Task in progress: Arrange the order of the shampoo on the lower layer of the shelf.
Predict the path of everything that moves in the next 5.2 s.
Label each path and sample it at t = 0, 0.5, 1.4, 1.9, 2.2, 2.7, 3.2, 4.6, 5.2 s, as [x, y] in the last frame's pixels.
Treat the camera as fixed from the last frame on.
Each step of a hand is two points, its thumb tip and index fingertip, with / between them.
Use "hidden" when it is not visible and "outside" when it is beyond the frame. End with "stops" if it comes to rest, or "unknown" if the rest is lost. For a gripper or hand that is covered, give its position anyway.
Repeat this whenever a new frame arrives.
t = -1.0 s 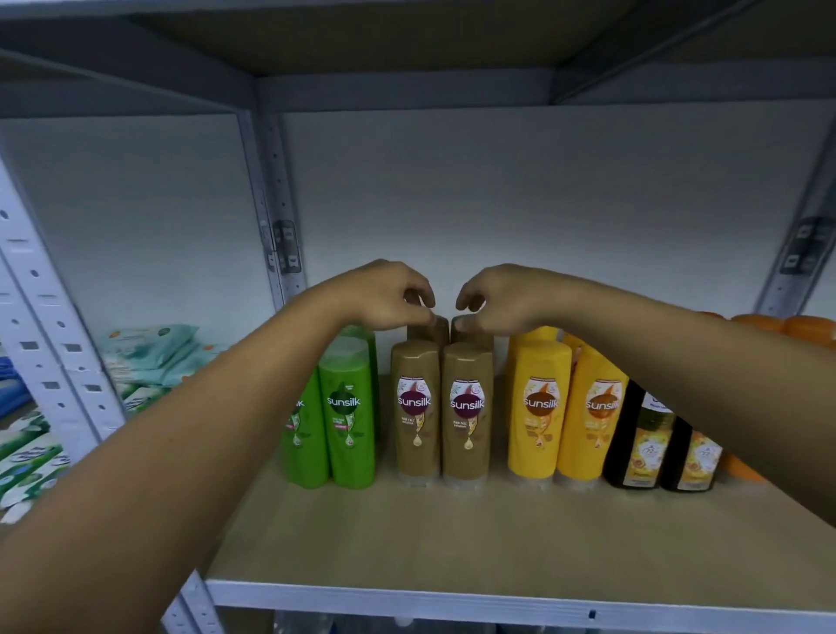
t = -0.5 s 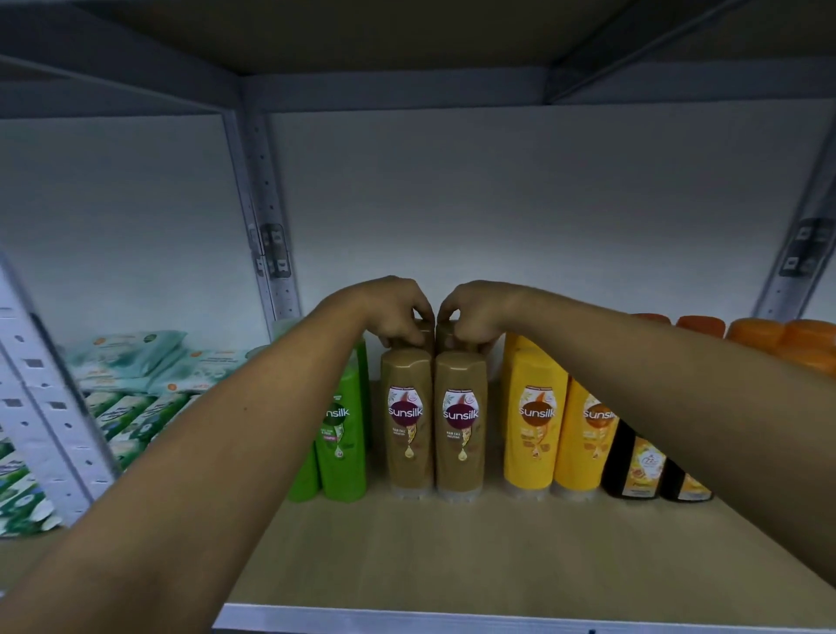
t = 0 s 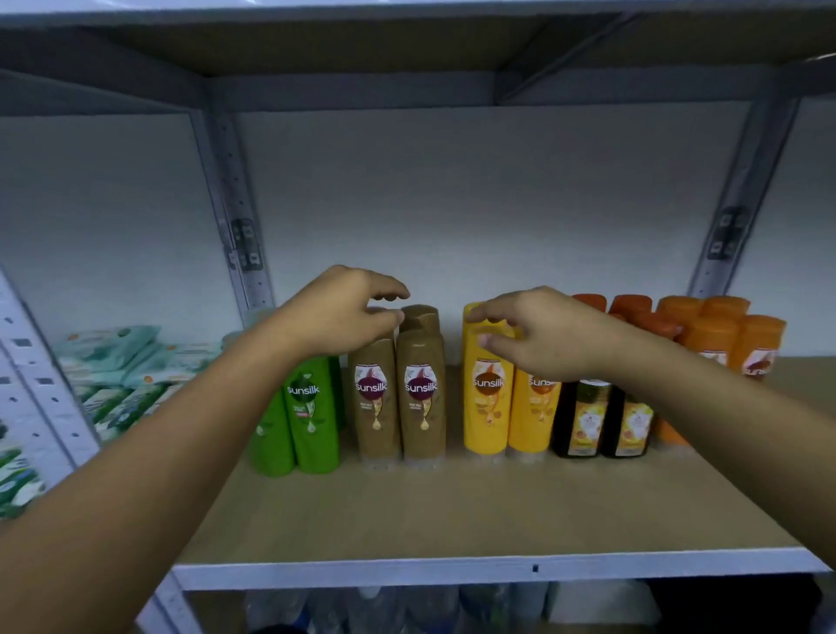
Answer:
black Safi Shayla bottle: [588, 397] [588, 397] [588, 397] [588, 397] [598, 382] [591, 383] [588, 383] [596, 385] [596, 385]
black Safi Shayla bottle: [636, 405] [636, 405] [636, 405] [636, 405] [659, 386] [655, 385] [645, 385] stops
left hand: [401, 310]/[410, 290] [472, 485]/[470, 460] [501, 445]/[480, 423] [580, 479]/[570, 456] [618, 459]/[571, 402] [592, 443]/[559, 403] [582, 449]/[566, 416] [712, 462]/[693, 428] [578, 511]/[564, 485]
right hand: [481, 330]/[466, 308] [532, 495]/[523, 462] [534, 450]/[545, 426] [628, 475]/[627, 454] [654, 466]/[658, 437] [643, 457]/[658, 417] [645, 447]/[653, 430] [737, 441]/[749, 427] [620, 499]/[628, 499]

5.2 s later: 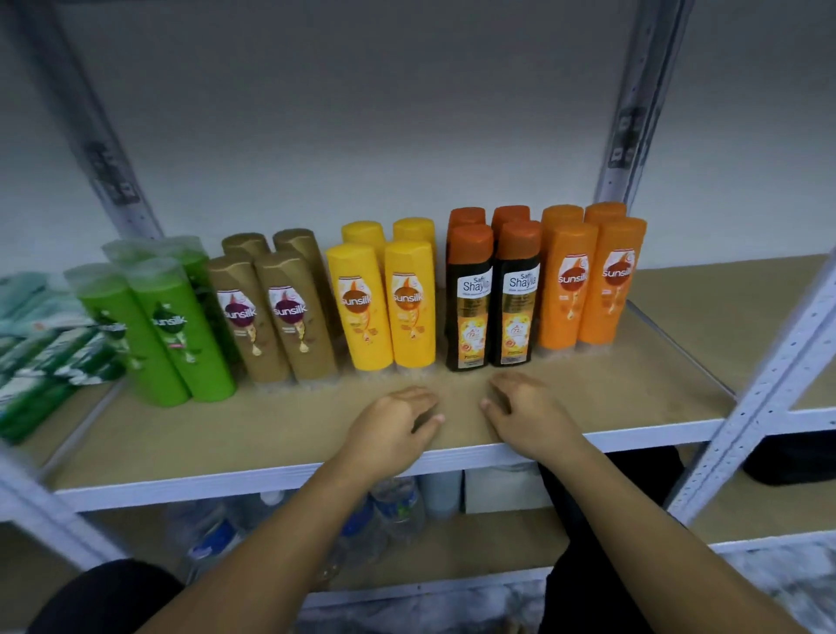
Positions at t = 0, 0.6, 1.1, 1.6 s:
left hand: [442, 412]/[439, 392] [270, 424]/[268, 413] [260, 418]/[261, 399] [164, 423]/[169, 415]
right hand: [486, 400]/[498, 400] [311, 427]/[325, 400] [285, 426]/[314, 402] [184, 440]/[204, 407]

